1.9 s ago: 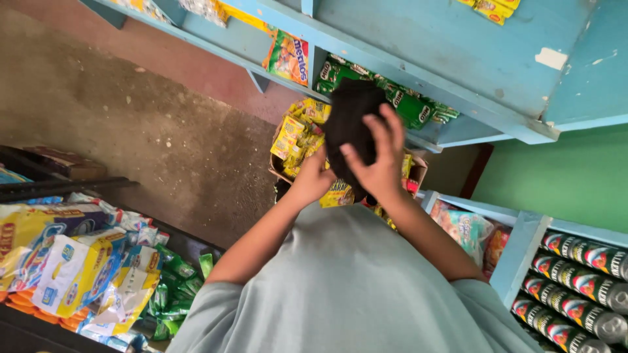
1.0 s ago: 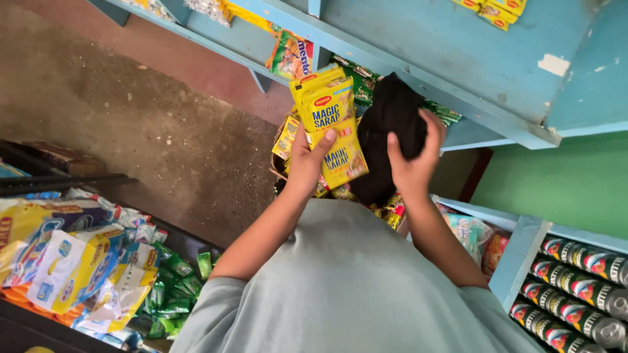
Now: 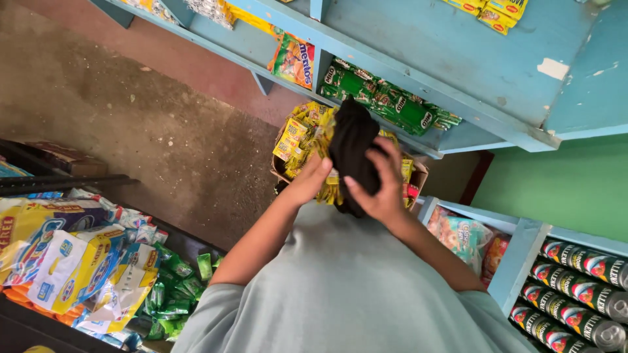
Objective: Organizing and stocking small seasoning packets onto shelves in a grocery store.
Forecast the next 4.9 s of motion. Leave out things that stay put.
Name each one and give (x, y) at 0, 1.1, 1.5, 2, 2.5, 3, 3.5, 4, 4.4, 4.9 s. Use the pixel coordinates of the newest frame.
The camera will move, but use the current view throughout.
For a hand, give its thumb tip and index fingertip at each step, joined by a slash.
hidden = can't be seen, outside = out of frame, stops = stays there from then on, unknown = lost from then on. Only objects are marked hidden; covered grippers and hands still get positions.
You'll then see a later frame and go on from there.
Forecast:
black cloth: (354, 152) (345, 155) (360, 170) (374, 159) stops
bundle of yellow Magic Sarap packets: (327, 162) (310, 118) (305, 128) (326, 116) (359, 101) (369, 103) (378, 102) (515, 29) outside outside
left hand: (331, 155)/(334, 132) (289, 113)/(322, 111) (271, 109)/(319, 106) (301, 90)/(343, 98) (345, 91)/(355, 93) (357, 101)/(350, 77) (371, 105)/(357, 82) (385, 95)/(365, 56) (329, 136)/(329, 125) (331, 147)/(337, 139)
right hand: (345, 178)/(366, 152) (339, 194)/(337, 173) (359, 159)/(360, 139) (371, 164)/(381, 137) (365, 144)/(370, 123) (376, 148)/(395, 117) (391, 139)/(404, 117) (516, 73)/(535, 67) (562, 3)/(556, 11) (536, 29)/(565, 22)

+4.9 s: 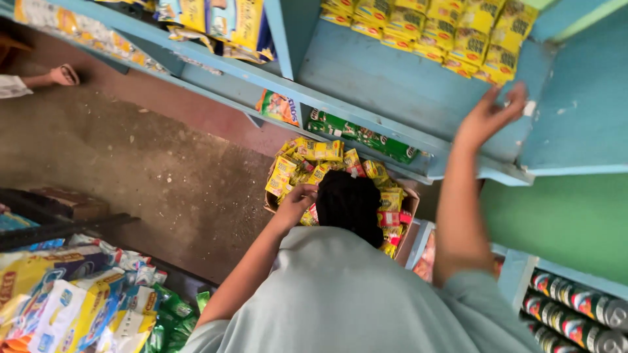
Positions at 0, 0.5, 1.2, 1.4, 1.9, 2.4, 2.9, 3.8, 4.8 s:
black cloth: (349, 204) (341, 194) (369, 189) (369, 189) (369, 189) (369, 189) (364, 206) (279, 192) (253, 213)
bundle of yellow Magic Sarap packets: hidden (300, 170) (300, 170) (300, 170) (293, 159) (262, 180) (249, 218) (13, 240) outside
left hand: (312, 198)/(318, 189) (286, 204)/(287, 206) (278, 206)/(279, 204) (268, 210)/(266, 207) (249, 207)/(246, 203) (296, 213)/(299, 199) (261, 186)/(288, 180) (241, 179)/(262, 173) (205, 154)/(246, 178)
right hand: (494, 88)/(519, 83) (328, 217)/(311, 211) (326, 189)/(323, 180) (301, 179)/(290, 168) (295, 173)/(297, 170) (317, 192)/(310, 179) (365, 212)/(366, 204) (238, 208)/(236, 184) (251, 189)/(263, 173)

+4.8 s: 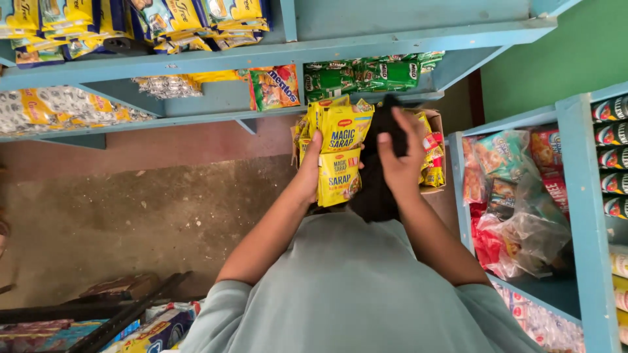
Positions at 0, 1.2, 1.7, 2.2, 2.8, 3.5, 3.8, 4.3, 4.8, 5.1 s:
black cloth: (383, 162) (364, 184) (370, 172) (369, 165) (374, 175) (373, 172) (386, 154) (383, 154) (443, 115) (443, 115)
bundle of yellow Magic Sarap packets: (341, 152) (332, 168) (338, 168) (310, 158) (289, 158) (325, 166) (331, 171) (339, 166) (384, 124) (461, 76)
left hand: (315, 130)/(353, 138) (320, 158)/(324, 144) (345, 173)/(341, 150) (294, 145)/(316, 124) (270, 155)/(303, 122) (326, 172)/(330, 151) (338, 180)/(339, 157) (333, 170)/(348, 147) (358, 148)/(362, 128) (423, 92)/(399, 76)
right hand: (383, 134)/(394, 109) (367, 169)/(367, 131) (367, 145)/(379, 118) (352, 165)/(354, 146) (372, 166)/(372, 151) (347, 180)/(360, 152) (372, 158)/(372, 142) (378, 137)/(384, 115) (395, 162)/(388, 117) (437, 119)/(440, 83)

